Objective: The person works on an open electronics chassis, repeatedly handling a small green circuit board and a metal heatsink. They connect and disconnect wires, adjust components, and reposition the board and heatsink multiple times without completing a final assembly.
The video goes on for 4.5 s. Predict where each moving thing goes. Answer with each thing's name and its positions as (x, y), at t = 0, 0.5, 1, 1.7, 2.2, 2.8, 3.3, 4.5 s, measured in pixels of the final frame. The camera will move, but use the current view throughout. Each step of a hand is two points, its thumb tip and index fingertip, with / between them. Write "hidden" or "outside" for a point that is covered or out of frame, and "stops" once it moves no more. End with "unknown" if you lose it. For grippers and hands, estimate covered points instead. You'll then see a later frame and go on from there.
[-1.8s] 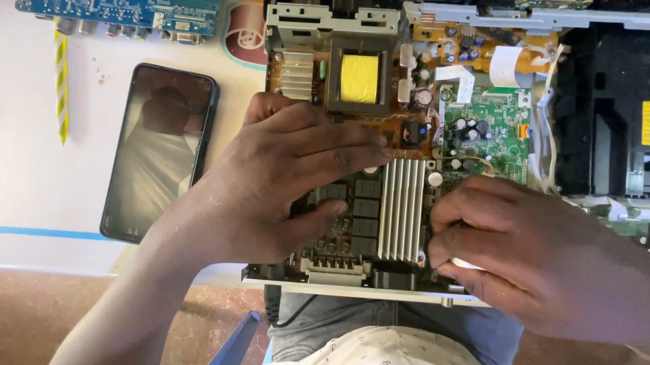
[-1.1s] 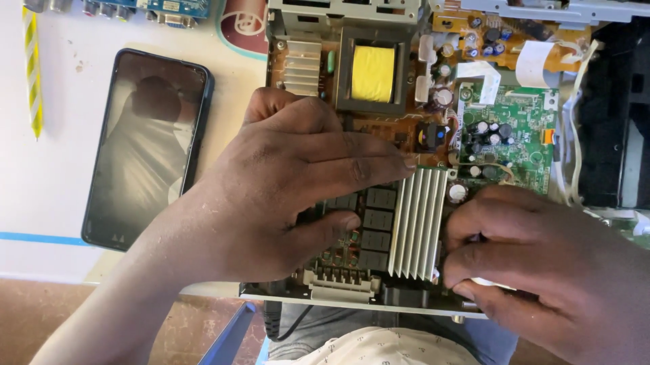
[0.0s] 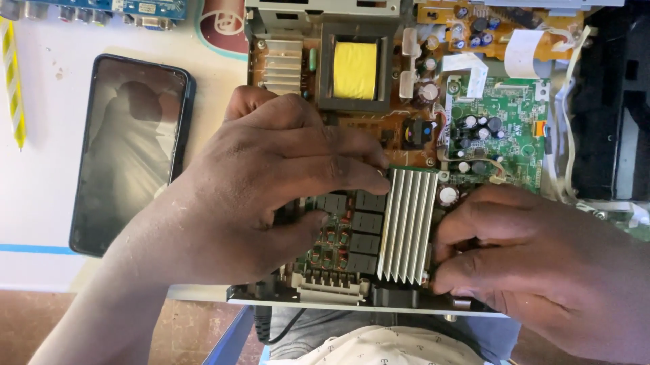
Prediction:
small green circuit board with metal heatsink: (374, 228) (376, 231) (386, 217) (413, 221) (399, 235) (394, 227) (407, 224) (388, 234)
left hand: (318, 211)/(383, 188) (341, 213)/(389, 171) (254, 136)/(300, 112) (265, 153)/(285, 131) (253, 151)/(270, 130) (260, 146)/(302, 101) (259, 148)/(299, 108) (267, 196)/(276, 202)
right hand: (462, 290)/(431, 283) (462, 313)/(431, 262) (378, 262)/(388, 132) (435, 222)/(415, 163) (410, 240)/(373, 168) (401, 238)/(373, 178) (422, 214)/(393, 172) (403, 215)/(375, 195)

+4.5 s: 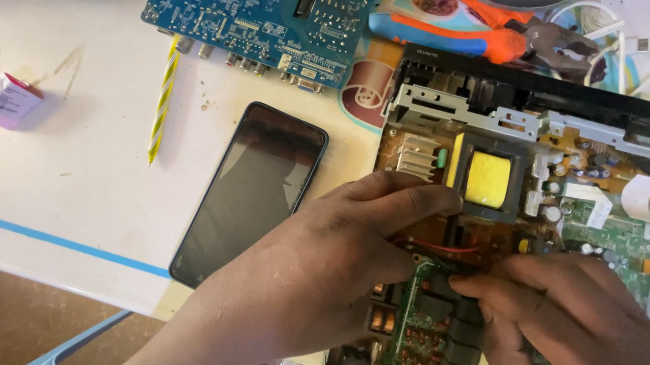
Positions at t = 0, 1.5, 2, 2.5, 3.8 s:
small green circuit board with metal heatsink: (465, 330) (446, 327) (444, 327) (453, 326) (460, 332)
red and black wire pair: (437, 248) (447, 249) (460, 249) (459, 250) (437, 256)
left hand: (388, 279)/(399, 288) (368, 274)/(428, 287) (367, 267)/(430, 274) (428, 290)/(434, 284) (401, 258)/(451, 241)
right hand: (484, 313)/(455, 284) (515, 349)/(502, 274) (512, 343)/(494, 280) (513, 334)/(495, 277) (543, 350)/(544, 325)

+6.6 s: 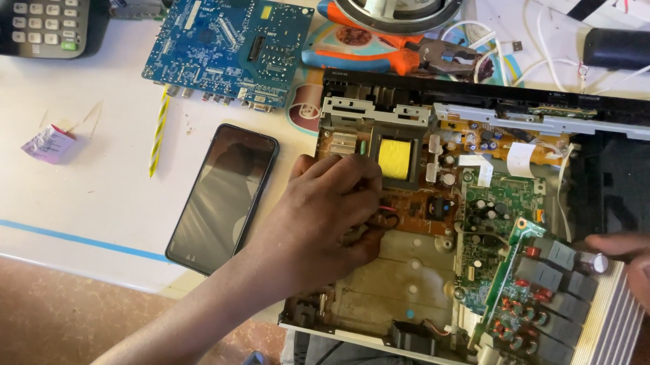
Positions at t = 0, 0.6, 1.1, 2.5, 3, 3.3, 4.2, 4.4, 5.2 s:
small green circuit board with metal heatsink: (564, 306) (569, 287) (558, 288) (429, 238) (412, 256) (421, 267) (413, 255) stops
red and black wire pair: (386, 211) (385, 208) (386, 203) hidden hidden (399, 199) (405, 194) stops
left hand: (376, 234)/(358, 224) (346, 229)/(360, 239) (362, 236)/(378, 240) (360, 191)/(384, 175) (353, 198)/(385, 182) (360, 194)/(389, 183) (408, 255)/(412, 209) (409, 250)/(410, 208) (398, 242)/(407, 206)
right hand: (628, 252)/(594, 239) (624, 250)/(602, 223) (620, 250)/(594, 227) (490, 206)/(463, 190) (457, 219)/(436, 199) (460, 219)/(439, 205) (505, 307)/(467, 270) outside/(466, 314) (483, 339)/(446, 313)

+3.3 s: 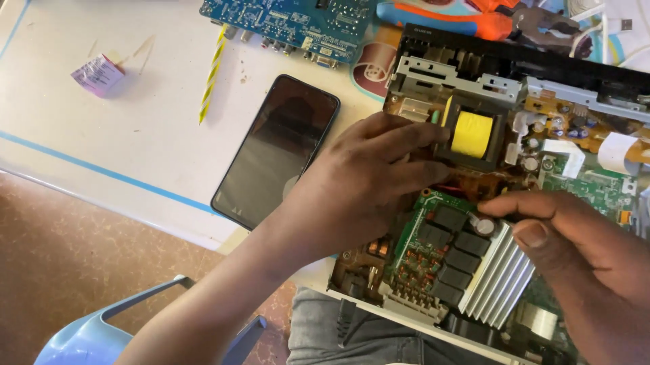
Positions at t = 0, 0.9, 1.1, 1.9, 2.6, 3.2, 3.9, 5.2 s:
small green circuit board with metal heatsink: (459, 264) (467, 251) (468, 250) (464, 248) (464, 247) (459, 243) (462, 244) (453, 255)
red and black wire pair: (453, 189) (465, 184) (468, 183) (463, 180) (460, 180) (460, 180) (461, 181) (456, 176)
left hand: (407, 178)/(445, 170) (463, 251)/(470, 201) (464, 246)/(467, 200) (452, 235)/(464, 197) (444, 233)/(459, 197) (441, 230)/(454, 194) (447, 232)/(461, 199) (417, 176)/(442, 163)
right hand: (516, 219)/(487, 201) (548, 319)/(509, 274) outside/(493, 317) (510, 346)/(472, 314) outside/(485, 317) (521, 356)/(498, 312) (514, 316)/(506, 293) (457, 283)/(476, 194)

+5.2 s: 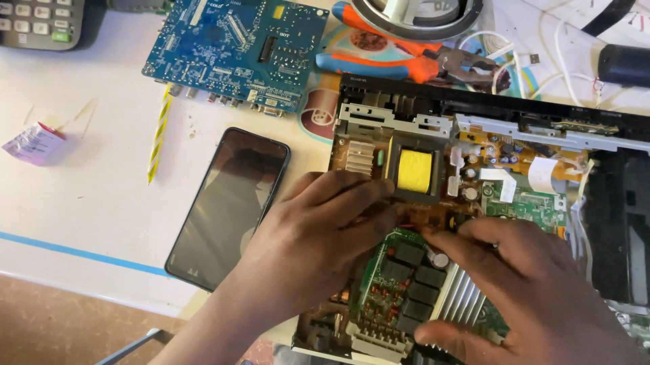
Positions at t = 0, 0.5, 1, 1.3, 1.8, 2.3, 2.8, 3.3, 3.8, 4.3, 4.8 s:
small green circuit board with metal heatsink: (420, 296) (415, 302) (406, 294) (409, 295) (411, 303) (405, 295) (410, 296) (425, 311) (427, 316) (426, 315) (423, 304)
left hand: (370, 228)/(391, 215) (366, 224)/(379, 221) (358, 221)/(378, 215) (361, 216)/(380, 207) (384, 213)/(388, 219) (375, 214)/(391, 211) (375, 223)/(399, 210) (378, 218)/(401, 206) (367, 233)/(403, 217) (350, 230)/(398, 217) (367, 223)/(398, 216)
right hand: (428, 324)/(433, 231) (446, 281)/(432, 237) (439, 274)/(419, 225) (432, 291)/(420, 233) (428, 298)/(412, 241) (424, 287)/(408, 240) (424, 288)/(398, 238) (494, 327)/(465, 267) (486, 336)/(464, 276) (489, 343)/(461, 266) (490, 336)/(456, 266)

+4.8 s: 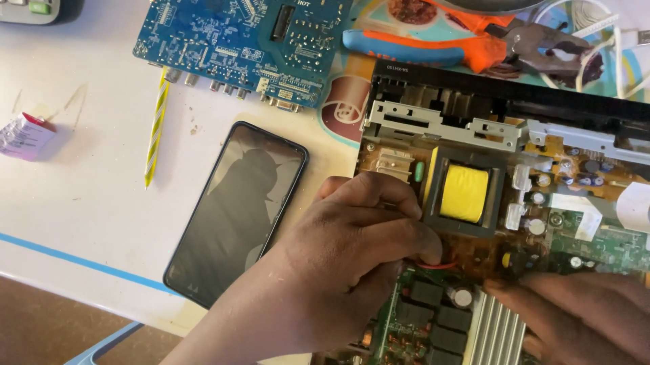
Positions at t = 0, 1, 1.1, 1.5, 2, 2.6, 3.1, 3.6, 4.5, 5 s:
small green circuit board with metal heatsink: (449, 333) (442, 340) (444, 341) (444, 342) (441, 339) (444, 360) outside outside outside outside
red and black wire pair: (435, 267) (438, 271) (438, 272) (431, 272) (430, 272) (418, 264) (414, 262) (401, 262) stops
left hand: (393, 256)/(435, 258) (402, 268)/(438, 266) (404, 272)/(437, 266) (394, 265)/(435, 264) (394, 260)/(434, 267) (395, 281)/(426, 272) (409, 289)/(436, 292) outside outside outside
right hand: outside/(493, 292) outside/(486, 302) outside/(493, 305) outside/(492, 306) outside/(482, 298) (551, 361)/(505, 308) outside outside outside/(518, 364) outside/(529, 359)

